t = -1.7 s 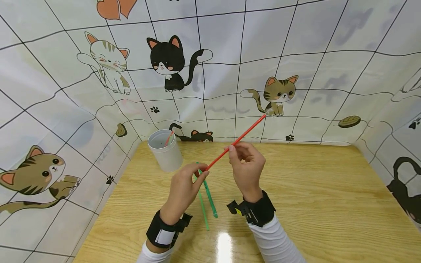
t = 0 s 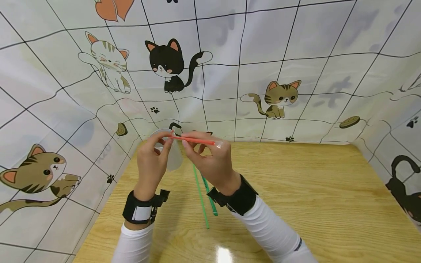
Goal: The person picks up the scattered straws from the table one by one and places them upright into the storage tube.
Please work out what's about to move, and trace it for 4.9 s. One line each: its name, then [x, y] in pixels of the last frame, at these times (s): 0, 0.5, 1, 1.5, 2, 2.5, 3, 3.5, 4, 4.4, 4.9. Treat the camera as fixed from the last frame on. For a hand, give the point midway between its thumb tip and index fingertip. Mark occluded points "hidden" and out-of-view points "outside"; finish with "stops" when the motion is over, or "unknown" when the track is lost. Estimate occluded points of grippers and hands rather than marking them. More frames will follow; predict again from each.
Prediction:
red straw: [191, 140] [176, 128] [163, 122] [153, 123] [156, 130] [157, 135] [158, 141] stops
left hand: [174, 136] [166, 131] [151, 133] [144, 131] [145, 132] [147, 133] [147, 136] [147, 138] [157, 141] [171, 147] [177, 152]
right hand: [187, 141] [173, 131] [162, 128] [153, 126] [158, 136] [160, 140] [162, 145] [161, 147] [169, 142] [178, 147] [196, 152]

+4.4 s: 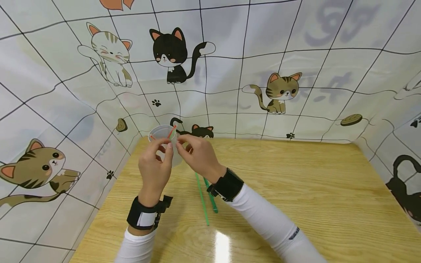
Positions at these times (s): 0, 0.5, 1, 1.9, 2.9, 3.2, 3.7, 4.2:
left hand: [171, 143] [178, 149] [182, 149] [189, 150] [199, 164] [199, 168] [200, 177] [201, 179]
right hand: [179, 144] [197, 149] [204, 154] [212, 155] stops

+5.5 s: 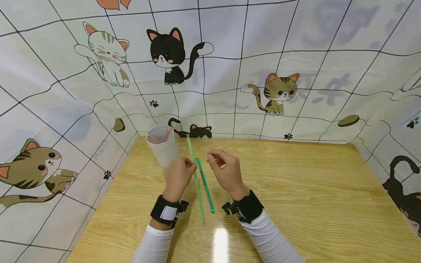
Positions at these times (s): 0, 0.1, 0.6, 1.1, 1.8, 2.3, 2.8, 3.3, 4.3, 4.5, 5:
thin light green straw: [196, 180] [195, 177] [190, 164] [181, 159] [177, 158] [175, 155] [173, 152] [167, 147] [161, 133] [157, 129] [160, 125]
left hand: [196, 166] [196, 163] [185, 153] [174, 149] [172, 151] [168, 146] [165, 144] [162, 141] [164, 133] [162, 129] [162, 124]
right hand: [210, 157] [209, 157] [203, 163] [198, 175] [198, 177] [201, 173] [199, 168] [187, 158] [176, 138] [180, 135] [185, 131]

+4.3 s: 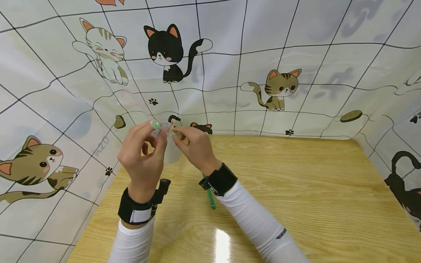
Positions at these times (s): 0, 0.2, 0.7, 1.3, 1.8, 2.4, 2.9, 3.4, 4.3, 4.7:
thin light green straw: [160, 128] [155, 123] [159, 120] [163, 121] [164, 126] [163, 134] [169, 128] stops
left hand: [163, 127] [161, 124] [161, 119] [164, 119] [164, 125] [164, 135] [169, 133] [168, 130] [184, 137] [184, 139]
right hand: [175, 134] [179, 130] [184, 126] [188, 126] [189, 127] [188, 130] [195, 124] [200, 128] [214, 138] [213, 140]

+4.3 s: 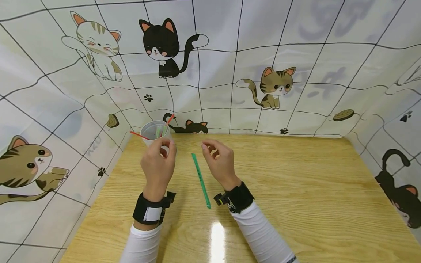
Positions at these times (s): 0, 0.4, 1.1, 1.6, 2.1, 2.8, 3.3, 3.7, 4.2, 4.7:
dark green wrapped straw: [201, 180] [201, 180] [201, 180] [201, 180] [201, 181] [201, 181] [202, 182] [201, 182] [199, 180] [200, 155]
right hand: [205, 145] [204, 147] [200, 154] [202, 166] [204, 176] [203, 180] [205, 181] [204, 180] [203, 178] [201, 158]

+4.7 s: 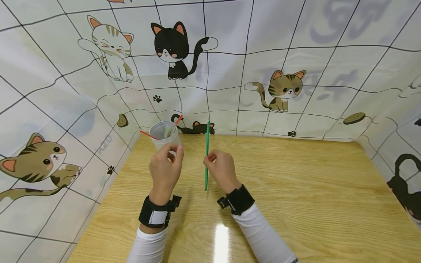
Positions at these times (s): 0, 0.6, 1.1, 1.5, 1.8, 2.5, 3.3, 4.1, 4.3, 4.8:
dark green wrapped straw: [207, 156] [216, 142] [221, 139] [226, 135] [229, 137] [225, 146] [207, 132] [177, 113] [168, 115] [158, 122]
left hand: [182, 148] [186, 150] [209, 159] [215, 165] [212, 163] [201, 149] [182, 124] [158, 124] [155, 126] [152, 128]
right hand: [208, 159] [216, 150] [220, 147] [223, 146] [223, 147] [218, 148] [198, 130] [176, 118] [166, 122] [160, 127]

